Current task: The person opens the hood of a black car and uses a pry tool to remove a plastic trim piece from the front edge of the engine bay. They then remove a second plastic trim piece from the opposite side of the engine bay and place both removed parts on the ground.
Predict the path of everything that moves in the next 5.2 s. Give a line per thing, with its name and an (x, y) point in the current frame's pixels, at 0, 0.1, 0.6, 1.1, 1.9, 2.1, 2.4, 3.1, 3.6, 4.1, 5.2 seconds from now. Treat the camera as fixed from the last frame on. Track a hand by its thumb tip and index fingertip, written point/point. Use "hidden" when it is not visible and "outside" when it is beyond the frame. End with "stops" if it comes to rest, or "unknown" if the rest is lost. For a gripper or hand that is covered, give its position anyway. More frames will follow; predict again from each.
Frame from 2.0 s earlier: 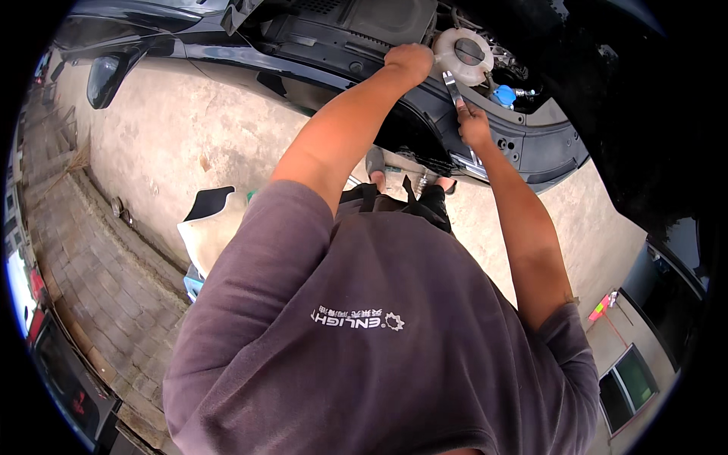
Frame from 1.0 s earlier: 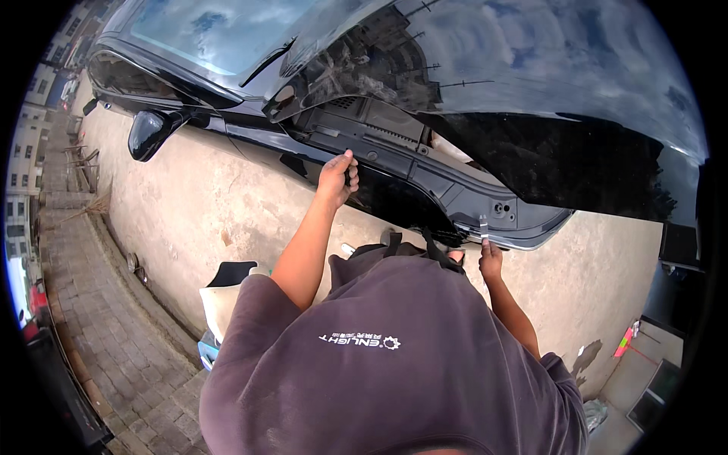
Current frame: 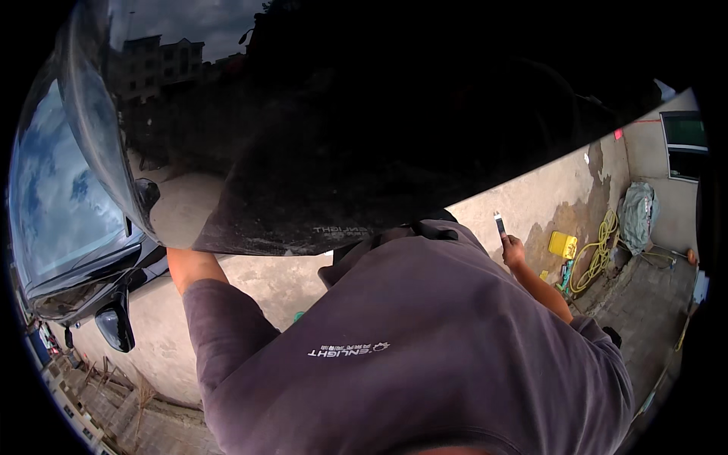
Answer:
metal forked pry tool: (503, 233) (503, 236) (466, 200) (467, 206) (488, 211) (492, 213) (495, 214) (485, 204) (485, 197) (476, 200) (442, 124)
left hand: (161, 168)/(159, 166) (163, 165)/(161, 164) (283, 136)/(276, 131) (317, 129)/(306, 128) (328, 115)/(303, 129) (320, 111)/(295, 127) (315, 111)/(292, 125) (360, 153)/(344, 126) (388, 163)/(367, 126) (384, 153)/(372, 121) (392, 103)/(391, 98)
right hand: (501, 232)/(502, 244) (503, 237)/(505, 246) (467, 202)/(472, 212) (471, 214)/(469, 223) (488, 213)/(486, 223) (493, 214)/(491, 226) (495, 214)/(494, 226) (486, 206)/(486, 217) (484, 199)/(485, 212) (475, 201)/(476, 212) (432, 107)/(434, 120)

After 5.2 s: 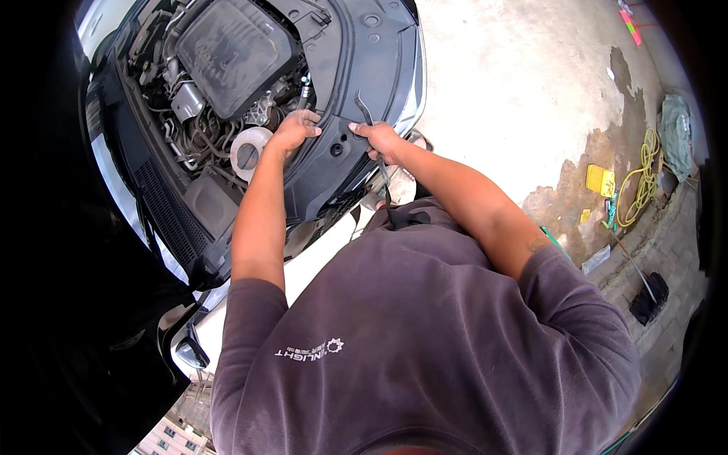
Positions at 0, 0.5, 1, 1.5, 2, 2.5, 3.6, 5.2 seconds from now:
metal forked pry tool: (373, 134) (374, 137) (371, 136) (373, 136) (377, 140) (385, 151) (385, 146) (433, 166)
black plastic trim panel with holes: (317, 173) (317, 173) (317, 173) (317, 173) (317, 173) (323, 178) (317, 178) (343, 192)
long black rubber seal strip: (317, 122) (315, 124) (316, 123) (319, 116) (307, 127) (303, 120) (305, 135) (296, 134)
left hand: (318, 131)/(319, 120) (313, 128)/(320, 118) (322, 127)/(317, 116) (322, 120)/(313, 109) (302, 147)/(300, 134) (290, 141)/(289, 130) (272, 175)/(269, 169) (262, 186)/(259, 182)
right hand: (353, 122)/(363, 134) (350, 128)/(356, 135) (349, 128)/(355, 135) (352, 129)/(359, 136) (354, 132)/(361, 140) (364, 141)/(368, 148) (362, 141)/(366, 147) (413, 155)/(412, 162)

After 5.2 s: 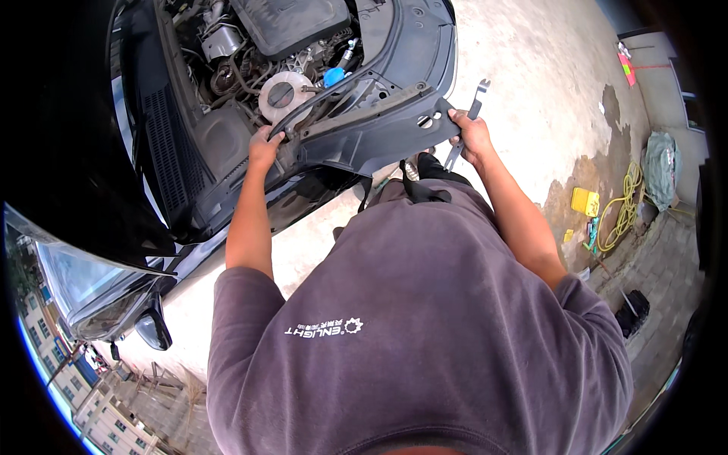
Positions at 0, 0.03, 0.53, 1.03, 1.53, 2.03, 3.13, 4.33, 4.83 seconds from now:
metal forked pry tool: (469, 123) (473, 125) (566, 165) (582, 151) (592, 150) (587, 196) hidden (573, 179) (598, 110)
black plastic trim panel with holes: (381, 138) (387, 137) (506, 124) (537, 125) (557, 140) (555, 174) hidden (559, 177) (582, 105)
left hand: (283, 135)/(278, 133) (282, 136)/(277, 134) (301, 144)/(288, 131) (372, 157)/(359, 154) (351, 158)/(347, 154) (360, 161)/(344, 155) (367, 155)/(353, 149) (398, 162)/(403, 176) (484, 72)/(476, 79)
right hand: (452, 112)/(450, 118) (457, 113)/(454, 119) (561, 145)/(557, 146) (575, 138)/(573, 139) (584, 142)/(584, 144) (583, 181)/(582, 182) (541, 266)/(540, 268) (564, 182)/(566, 188) (591, 110)/(592, 114)

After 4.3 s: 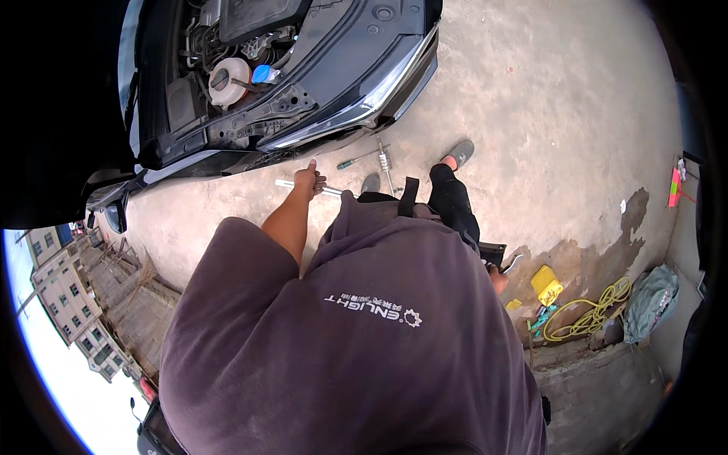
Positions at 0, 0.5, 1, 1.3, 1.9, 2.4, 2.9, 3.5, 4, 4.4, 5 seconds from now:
metal forked pry tool: (508, 267) (595, 214) (651, 118) (674, 100) hidden hidden hidden hidden (645, 36) hidden hidden
black plastic trim panel with holes: (491, 255) (573, 198) (614, 65) (639, 40) hidden hidden (630, 17) (630, 27) (631, 21) hidden hidden
left hand: (316, 161)/(320, 174) (437, 105)/(425, 109) (508, 20)/(500, 25) outside unknown
right hand: (495, 263)/(495, 270) (586, 209)/(584, 214) (647, 106)/(645, 107) (672, 90)/(668, 88) unknown

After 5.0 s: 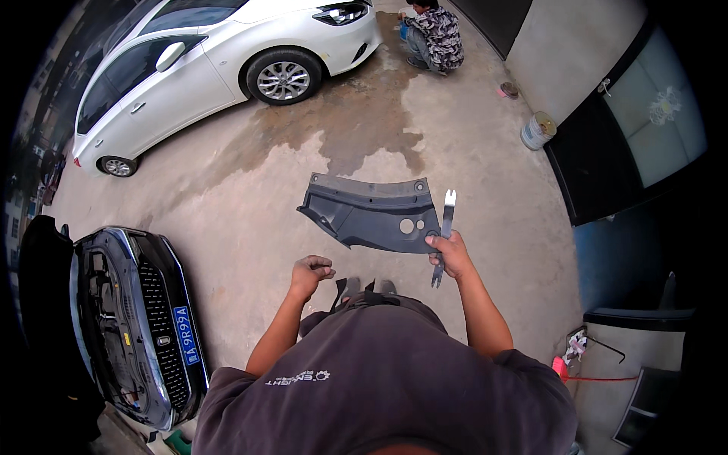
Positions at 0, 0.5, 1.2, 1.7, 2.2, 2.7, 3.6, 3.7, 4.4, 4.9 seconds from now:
metal forked pry tool: (444, 238) (440, 266) (364, 388) outside outside (204, 403) (122, 372) (118, 373) (106, 349) (113, 331)
black plastic trim panel with holes: (372, 214) (355, 268) (310, 385) (282, 443) (269, 454) (224, 407) (150, 384) (144, 385) (127, 368) (112, 339)
left hand: (328, 268)/(328, 263) (316, 295)/(313, 295) (307, 356)/(302, 352) (287, 411)/(282, 410) (275, 428)/(262, 422) (243, 400)/(233, 390) (175, 389)/(170, 385) (168, 389)/(163, 386) (151, 387)/(149, 391) (208, 398)/(214, 401)
right hand: (429, 238)/(433, 240) (430, 251)/(434, 249) (383, 344)/(392, 340) (336, 410)/(345, 407) (307, 422)/(312, 418) (248, 378)/(252, 372) (153, 357)/(154, 353) (147, 360)/(148, 356) (126, 341)/(128, 339) (118, 324)/(121, 324)

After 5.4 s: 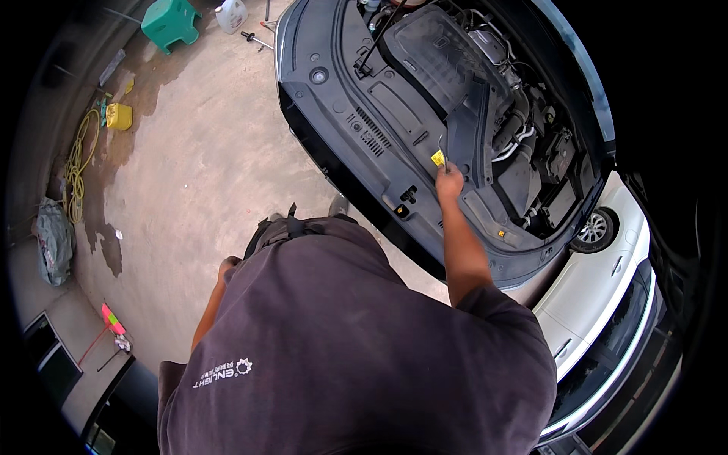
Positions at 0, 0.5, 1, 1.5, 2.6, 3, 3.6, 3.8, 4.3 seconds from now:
metal forked pry tool: (445, 163) (431, 148) (397, 165) (392, 147) hidden hidden hidden hidden hidden
left hand: (242, 263)/(238, 263) (214, 243)/(216, 245) (153, 180)/(151, 184) (176, 104)/(174, 107) (192, 9)/(188, 13) outside outside outside outside
right hand: (443, 165)/(447, 167) (429, 163)/(436, 160) (388, 162)/(396, 163) (350, 94)/(365, 93) outside outside outside stops

